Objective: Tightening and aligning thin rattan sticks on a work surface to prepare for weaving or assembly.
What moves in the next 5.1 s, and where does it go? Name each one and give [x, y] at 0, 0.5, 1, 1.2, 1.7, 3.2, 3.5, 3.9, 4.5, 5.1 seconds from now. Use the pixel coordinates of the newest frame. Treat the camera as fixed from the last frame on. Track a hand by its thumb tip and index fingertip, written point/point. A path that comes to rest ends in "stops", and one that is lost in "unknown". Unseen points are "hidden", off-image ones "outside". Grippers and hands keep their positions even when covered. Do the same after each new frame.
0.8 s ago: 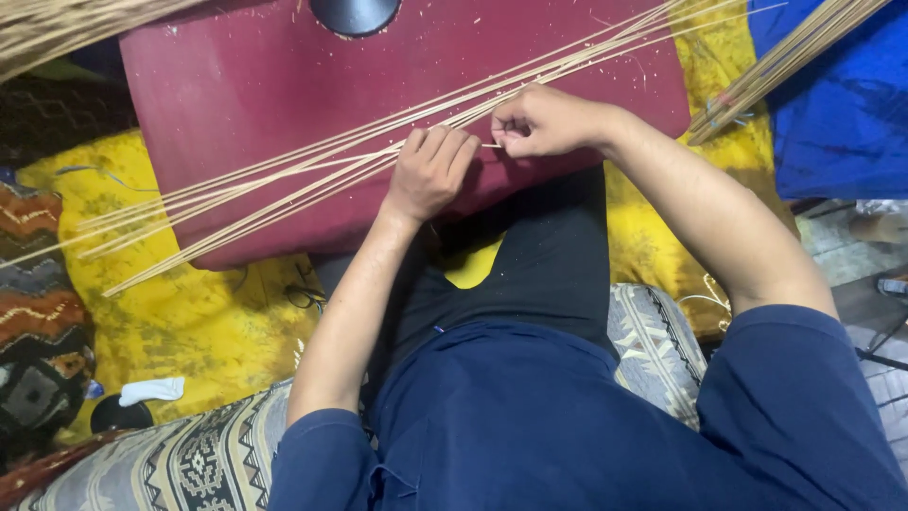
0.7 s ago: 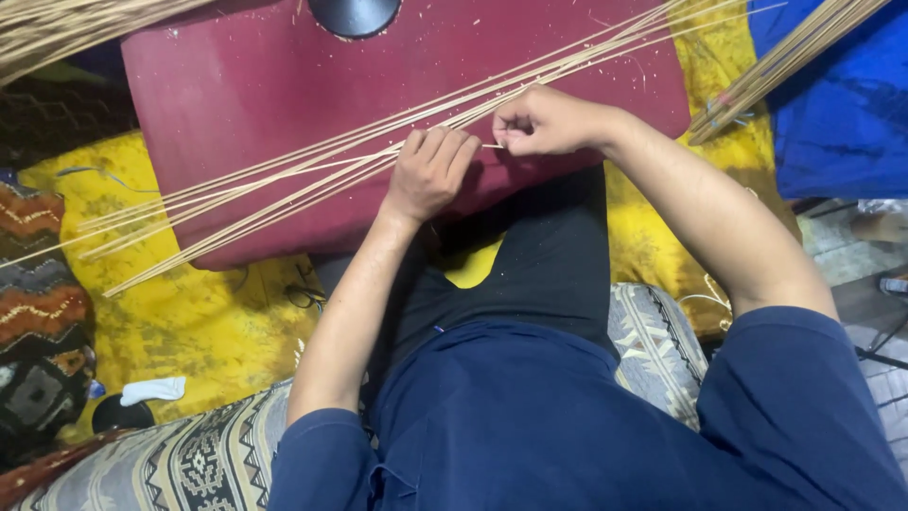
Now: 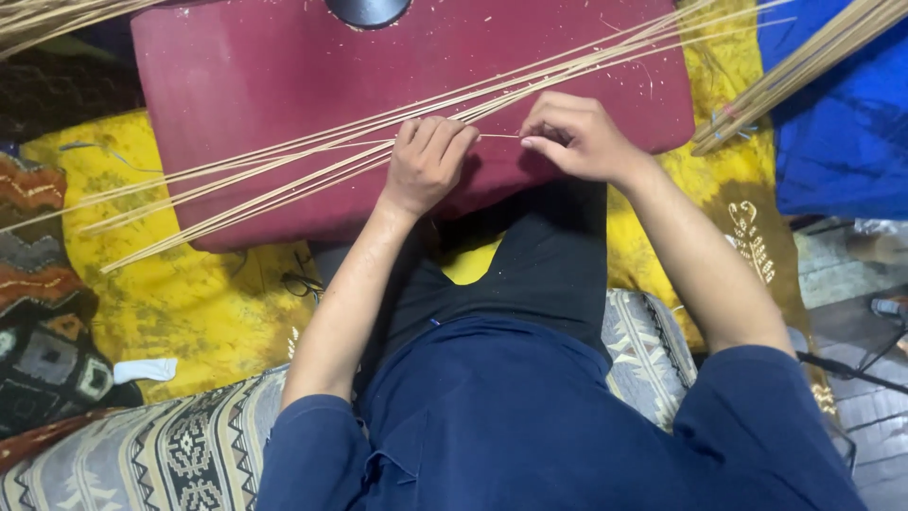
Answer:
single thin rattan stick: [253, 162] [262, 185] [268, 197] [261, 200] [263, 192] [324, 139] [329, 139] [330, 138] [329, 137] [370, 138]
left hand: [472, 133]/[471, 126] [389, 138]/[398, 131] [383, 128]/[379, 123] [386, 129]/[381, 124] [387, 134]/[379, 130] [520, 118]/[526, 114] [520, 121]/[526, 113] [521, 120]/[528, 110] [520, 121]/[527, 113] [504, 126]/[510, 120]
right hand: [529, 142]/[526, 139] [551, 94]/[546, 98] [559, 76]/[555, 81] [550, 90]/[548, 92] [536, 110]/[532, 110] [568, 120]/[570, 126] [602, 117]/[599, 120] [565, 103]/[567, 112] [606, 116]/[602, 122] [748, 60]/[741, 57]

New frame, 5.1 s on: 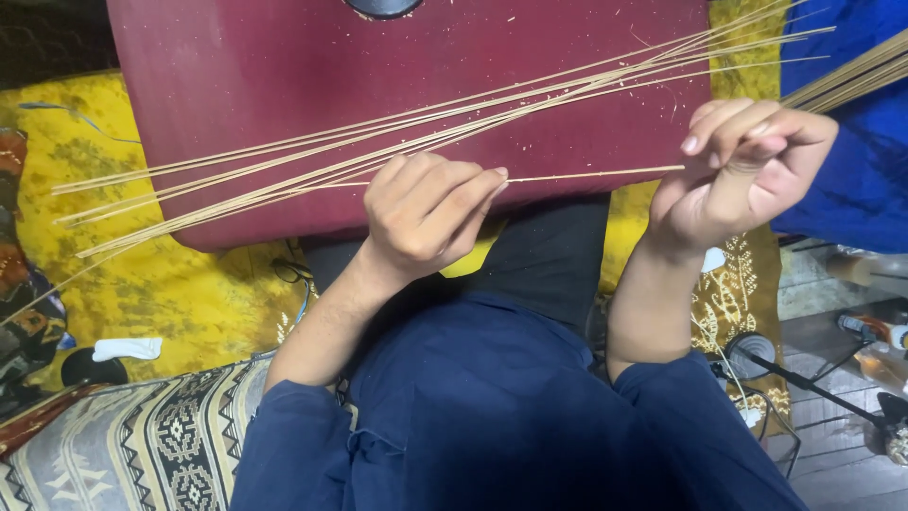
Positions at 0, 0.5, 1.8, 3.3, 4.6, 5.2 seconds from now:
single thin rattan stick: [340, 185] [353, 188] [387, 222] [396, 211] [411, 208] [386, 202]
left hand: [492, 176]/[499, 173] [511, 176]/[516, 169] [531, 184]/[519, 180] [537, 187]/[523, 182] [536, 173]/[517, 168] [523, 164]/[536, 162]
right hand: [767, 141]/[759, 131] [572, 177]/[572, 162] [575, 157]/[574, 161] [583, 169]/[585, 170] [604, 156]/[601, 160] [582, 148]/[582, 155]

